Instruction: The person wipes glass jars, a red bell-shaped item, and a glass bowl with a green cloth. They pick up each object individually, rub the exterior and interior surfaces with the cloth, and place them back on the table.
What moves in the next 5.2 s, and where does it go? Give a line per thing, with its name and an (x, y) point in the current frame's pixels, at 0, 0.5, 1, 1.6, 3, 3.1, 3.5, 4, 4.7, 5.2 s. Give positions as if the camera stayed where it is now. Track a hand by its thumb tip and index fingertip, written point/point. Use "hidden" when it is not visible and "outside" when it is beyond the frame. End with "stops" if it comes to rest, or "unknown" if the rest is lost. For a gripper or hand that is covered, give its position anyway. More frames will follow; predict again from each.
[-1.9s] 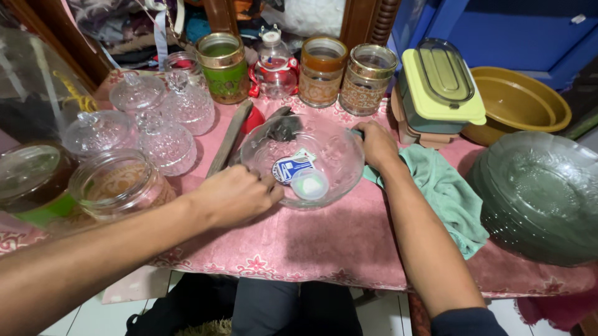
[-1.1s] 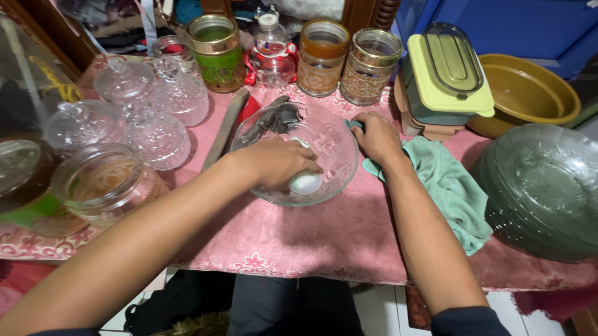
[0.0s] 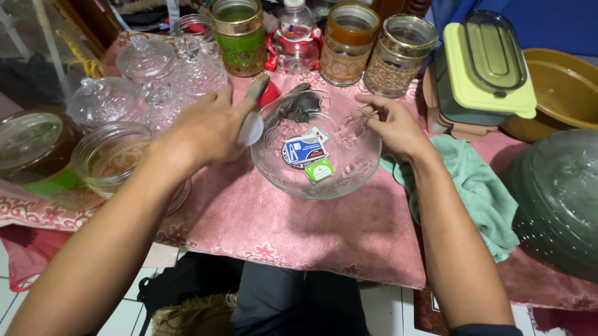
clear patterned glass bowl: (316, 147) (348, 135) (353, 134) stops
small round translucent plastic lid: (250, 129) (272, 167) (274, 170) (274, 170) (274, 170) (274, 170) (274, 170) (274, 170) (274, 170) hidden
blue and white card packet: (305, 149) (305, 149) (305, 149) (336, 118) (267, 166) (267, 166) (267, 166) (267, 166) (267, 166) hidden
small green and white packet: (319, 170) (319, 170) (319, 170) (319, 170) (312, 132) (281, 134) hidden hidden (264, 163) hidden
round black and white patch with small labels: (294, 157) (294, 157) (294, 157) (294, 157) (294, 157) (294, 157) (294, 157) (336, 154) (280, 128) (264, 163)
left hand: (244, 147)/(254, 102) (266, 192)/(271, 149) (318, 132)/(314, 113) (318, 142)/(333, 114) (307, 146)/(307, 112) (278, 147)/(274, 115) (280, 139)/(279, 113) (342, 163)/(359, 130) (284, 114)/(292, 102) (261, 153)/(266, 131)
right hand: (366, 123)/(355, 100) (391, 114)/(389, 104) (395, 103)/(385, 109) (398, 96)/(385, 109) (400, 95)/(386, 109) (400, 94)/(386, 109) (401, 94)/(385, 110) (402, 95)/(386, 111) (401, 96)/(387, 110) (406, 95)/(388, 110)

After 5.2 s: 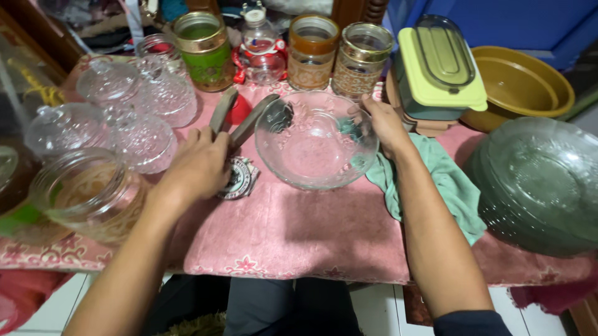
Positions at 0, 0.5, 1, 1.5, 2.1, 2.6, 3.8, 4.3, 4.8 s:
clear patterned glass bowl: (317, 140) (318, 135) (349, 120) (325, 108) (325, 125) (320, 106) (310, 105) stops
small dark teal cloth: (349, 127) (349, 126) (382, 118) (343, 73) (324, 91) (356, 97) (309, 107) (310, 107) (332, 100)
left hand: (230, 168)/(233, 146) (343, 180)/(339, 176) (342, 104)/(351, 112) (301, 89)/(324, 90) (309, 104)/(328, 114) (288, 89)/(311, 94) (294, 90)/(303, 86) (287, 89)/(301, 91) (284, 86)/(298, 93)
right hand: (366, 98)/(352, 114) (364, 134)/(369, 129) (389, 90)/(390, 105) (357, 113)/(358, 99) (330, 84)/(333, 48) (386, 63)/(386, 59) (303, 103)/(334, 87) (309, 95)/(334, 89) (376, 52)/(376, 48)

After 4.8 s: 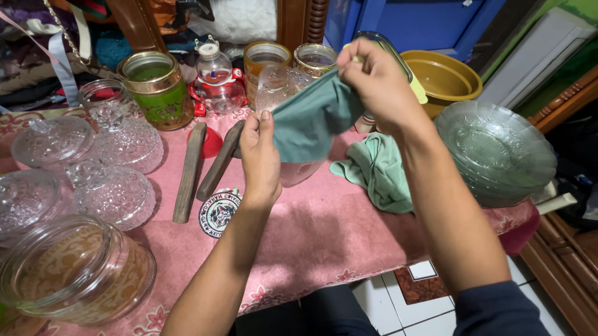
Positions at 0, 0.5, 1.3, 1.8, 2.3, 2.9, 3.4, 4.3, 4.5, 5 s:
clear patterned glass bowl: (290, 126) (305, 124) (317, 132) (305, 126) (300, 111) (302, 109) (312, 123) (295, 101) (306, 91) (319, 111)
small dark teal cloth: (313, 117) (313, 109) (327, 85) (301, 100) (303, 122) (308, 97) (322, 72) (343, 137) (373, 85) (312, 85)
left hand: (265, 112)/(277, 116) (273, 112)/(293, 116) (286, 118)/(313, 120) (270, 111)/(294, 117) (249, 114)/(273, 105) (241, 110)/(263, 99) (262, 112)/(291, 111) (218, 107)/(239, 90) (224, 101)/(250, 93) (246, 107)/(267, 105)
right hand: (341, 70)/(341, 67) (301, 141)/(300, 121) (336, 82)/(327, 62) (304, 119)/(305, 85) (274, 161)/(267, 128) (282, 138)/(275, 100) (324, 83)/(317, 51) (316, 162)/(322, 129) (388, 99)/(391, 72) (279, 143)/(264, 107)

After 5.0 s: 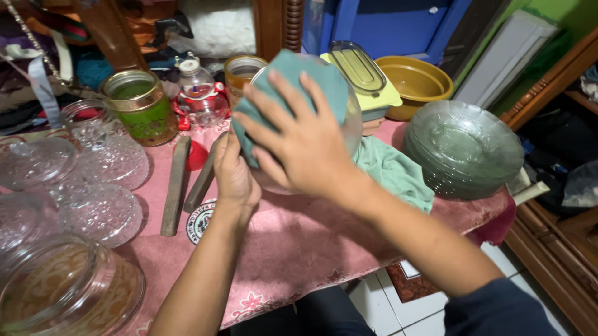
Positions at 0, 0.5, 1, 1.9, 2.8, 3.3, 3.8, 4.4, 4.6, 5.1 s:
clear patterned glass bowl: (299, 121) (302, 132) (285, 119) (298, 109) (277, 117) (289, 124) (311, 144) (319, 142) (326, 155) (307, 131)
small dark teal cloth: (288, 98) (318, 80) (324, 138) (307, 151) (318, 125) (320, 150) (320, 107) (281, 126) (313, 105) (324, 159)
left hand: (229, 121)/(250, 118) (247, 127)/(276, 122) (210, 127)/(231, 111) (247, 128)/(284, 112) (245, 146)/(224, 116) (243, 148)/(244, 125) (261, 152)/(272, 128) (277, 156)/(266, 122) (292, 163)/(281, 127) (262, 145)/(255, 120)
right hand: (260, 153)/(244, 121) (316, 79)/(309, 62) (298, 173)/(297, 147) (309, 157)/(309, 147) (310, 155)/(297, 133) (308, 177)/(298, 161) (327, 139)/(303, 116) (319, 113)/(265, 119) (352, 73)/(305, 79) (313, 184)/(306, 156)

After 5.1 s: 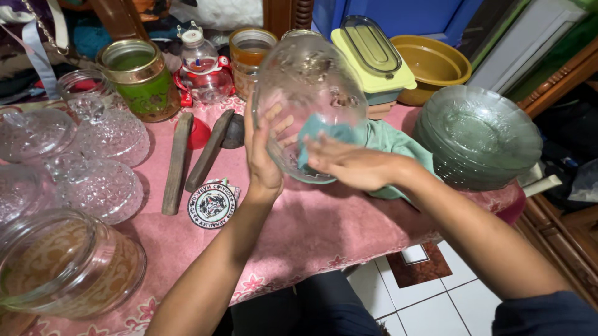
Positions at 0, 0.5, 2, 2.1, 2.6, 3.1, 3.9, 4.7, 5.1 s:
clear patterned glass bowl: (308, 108) (304, 112) (300, 112) (298, 121) (292, 121) (281, 114) (276, 114) (276, 118) (293, 116)
small dark teal cloth: (325, 138) (312, 145) (349, 89) (340, 94) (379, 46) (419, 67) stops
large mint green cloth: (394, 154) (394, 154) (394, 154) (394, 154) (394, 154) (394, 154) (387, 141) (348, 132) (350, 144)
left hand: (260, 122)/(252, 96) (253, 126)/(253, 97) (258, 106)/(238, 90) (258, 105)/(242, 104) (251, 100)/(241, 124) (234, 99)/(238, 123) (236, 102)/(243, 118) (238, 104)/(262, 109) (256, 109)/(282, 105)
right hand: (314, 164)/(307, 135) (303, 175)/(289, 151) (335, 52)/(333, 77) (320, 57)/(326, 80) (406, 4)/(403, 10) (423, 26)/(416, 25) (362, 90)/(363, 95) (280, 137)/(258, 122) (305, 73)/(294, 48)

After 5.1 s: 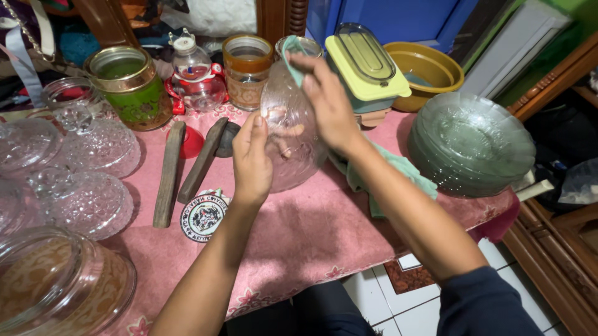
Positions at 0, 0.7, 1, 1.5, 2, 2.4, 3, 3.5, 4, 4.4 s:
clear patterned glass bowl: (293, 123) (291, 127) (288, 126) (284, 142) (290, 132) (290, 129) (292, 129) (293, 131) (291, 137) (298, 135)
large mint green cloth: (364, 163) (357, 161) (350, 160) (362, 160) (367, 161) (371, 153) (386, 165) (372, 164) (371, 178) (346, 153)
left hand: (257, 116)/(283, 112) (253, 121)/(278, 118) (250, 114)/(270, 120) (259, 110)/(294, 110) (248, 112)/(273, 90) (246, 110)/(269, 100) (251, 115)/(277, 95) (250, 118)/(274, 95) (251, 119)/(276, 100) (258, 117)/(288, 99)
right hand: (307, 81)/(296, 56) (296, 105)/(289, 65) (290, 105)/(280, 64) (304, 126)/(286, 93) (323, 80)/(304, 67) (279, 138)/(262, 106) (319, 138)/(323, 98) (304, 77)/(285, 61) (287, 139)/(272, 110) (295, 63)/(280, 58)

